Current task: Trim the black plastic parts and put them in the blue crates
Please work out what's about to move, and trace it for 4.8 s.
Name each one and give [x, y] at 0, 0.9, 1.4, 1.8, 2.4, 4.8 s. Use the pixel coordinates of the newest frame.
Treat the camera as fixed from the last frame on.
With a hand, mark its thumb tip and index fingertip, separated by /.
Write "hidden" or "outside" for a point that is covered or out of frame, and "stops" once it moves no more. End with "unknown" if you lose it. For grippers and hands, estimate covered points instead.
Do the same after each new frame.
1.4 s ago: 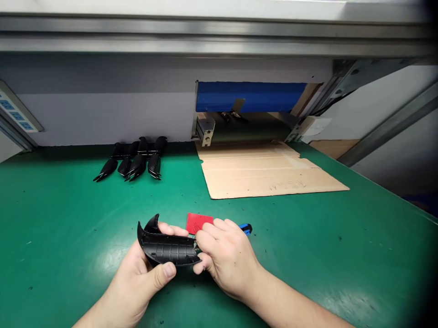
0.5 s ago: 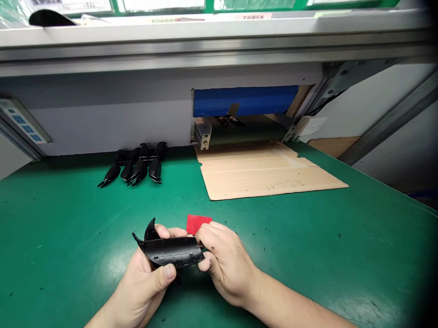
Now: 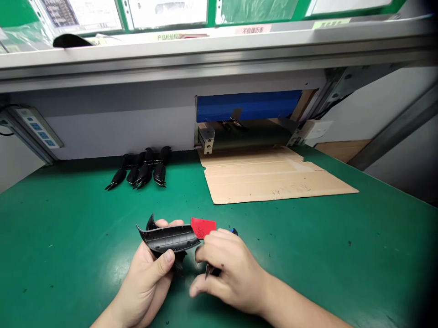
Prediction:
pair of curved black plastic shells: [169, 238] [169, 244] [171, 251] [169, 255] [173, 248] outside
blue utility knife: [231, 233] [245, 231] [244, 240] [240, 242] [244, 235] hidden
left hand: [170, 244]/[166, 223] [166, 248]/[163, 224] [171, 259]/[164, 235] [162, 265]/[158, 234] [174, 256]/[172, 227] outside
right hand: [190, 298]/[204, 268] [196, 275]/[206, 254] [197, 283]/[205, 269] [204, 287]/[195, 252] [200, 277]/[196, 257] unknown

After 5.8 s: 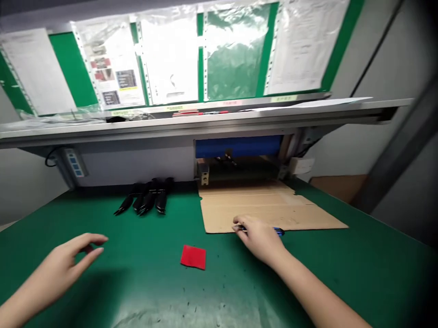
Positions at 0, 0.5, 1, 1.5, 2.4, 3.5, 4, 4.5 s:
blue utility knife: [274, 231] [261, 230] [281, 244] [267, 238] [231, 246] stops
red sanding pad: [194, 257] [194, 257] [194, 257] [194, 257] [195, 255] [206, 248] [196, 255] [192, 259]
set of molded black plastic shells: [227, 161] [227, 161] [228, 186] [231, 226] [171, 261] [175, 286] [179, 292] [172, 295]
black plastic sprue stick: hidden hidden hidden [237, 211] [152, 254] [164, 267] [167, 271] [167, 269]
left hand: [100, 251]/[103, 241] [235, 180]/[232, 177] [230, 192]/[226, 179] [215, 263]/[217, 261] [168, 243]/[181, 239] [181, 253]/[172, 289] [180, 254]/[182, 280] [182, 267]/[179, 280]
right hand: [234, 224]/[231, 223] [224, 256]/[224, 228] [231, 236]/[235, 219] [248, 233]/[245, 213] [194, 273]/[190, 254] [202, 246]/[192, 236] [194, 262]/[184, 241] [189, 267]/[181, 250]

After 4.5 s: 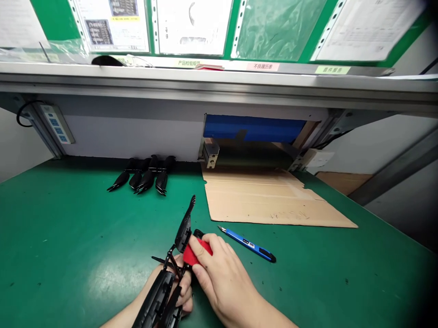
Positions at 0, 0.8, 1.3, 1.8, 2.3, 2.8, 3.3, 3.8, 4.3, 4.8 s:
red sanding pad: [197, 252] [195, 252] [200, 252] [210, 241] [222, 234] [214, 248] [209, 242] stops
set of molded black plastic shells: [168, 278] [166, 278] [167, 277] [170, 277] [174, 281] [196, 286] [202, 286] [216, 322] [202, 275] [148, 272]
small curved black plastic shell: hidden hidden hidden hidden hidden hidden hidden hidden [210, 244] [204, 273]
small curved black plastic shell: hidden hidden hidden hidden hidden hidden hidden hidden [178, 209] [204, 216]
black plastic sprue stick: [168, 261] [166, 259] [164, 258] [166, 261] [170, 267] [157, 298] [170, 275] [181, 255] [190, 237] [181, 241]
left hand: [187, 261]/[182, 274] [183, 251]/[182, 268] [179, 242]/[177, 272] [183, 245]/[194, 262] [191, 253]/[200, 259] [180, 262]/[180, 228] [201, 284]/[181, 291] [197, 316]/[168, 320] [186, 247]/[183, 260] [166, 225]/[160, 245]
right hand: [197, 265]/[187, 244] [194, 267]/[183, 246] [211, 249]/[200, 239] [212, 243]/[200, 230] [228, 238]/[210, 233] [229, 247]/[211, 237] [211, 288]/[208, 281] [217, 321]/[219, 323] [207, 255]/[208, 227] [207, 286]/[212, 246]

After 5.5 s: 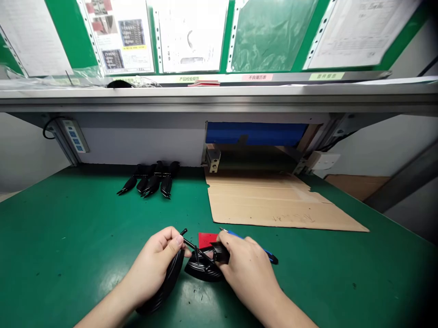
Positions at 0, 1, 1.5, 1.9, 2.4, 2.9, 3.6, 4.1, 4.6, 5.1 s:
blue utility knife: [250, 244] [250, 244] [245, 242] [241, 240] [237, 237] [223, 233] [243, 233] [241, 235] [241, 238] [223, 244]
set of molded black plastic shells: [168, 278] [196, 283] [199, 269] [203, 256] [186, 258] [186, 266] [190, 285] [189, 283] [190, 283] [188, 273]
small curved black plastic shell: [219, 252] [210, 251] [205, 250] stops
black plastic sprue stick: [191, 245] [174, 243] [52, 201] hidden hidden hidden hidden hidden hidden hidden
left hand: [184, 232]/[181, 248] [178, 258]/[200, 260] [80, 189]/[95, 189] [190, 250]/[196, 233] [184, 238]/[187, 223] [190, 246]/[202, 259] [198, 262]/[209, 280] [197, 263]/[208, 274] [198, 265]/[203, 289] [195, 257]/[203, 265]
right hand: [226, 252]/[226, 254] [205, 290]/[188, 264] unknown

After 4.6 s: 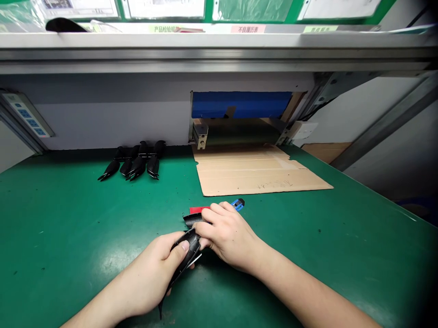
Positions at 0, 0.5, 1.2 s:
blue utility knife: [233, 207] [216, 215] [243, 205]
set of molded black plastic shells: [184, 255] [182, 247] [179, 240]
left hand: [191, 238]/[197, 257] [188, 231]/[197, 237] [182, 222]/[191, 225]
right hand: [196, 235]/[202, 234] [215, 219]/[208, 223] [197, 237]/[201, 217]

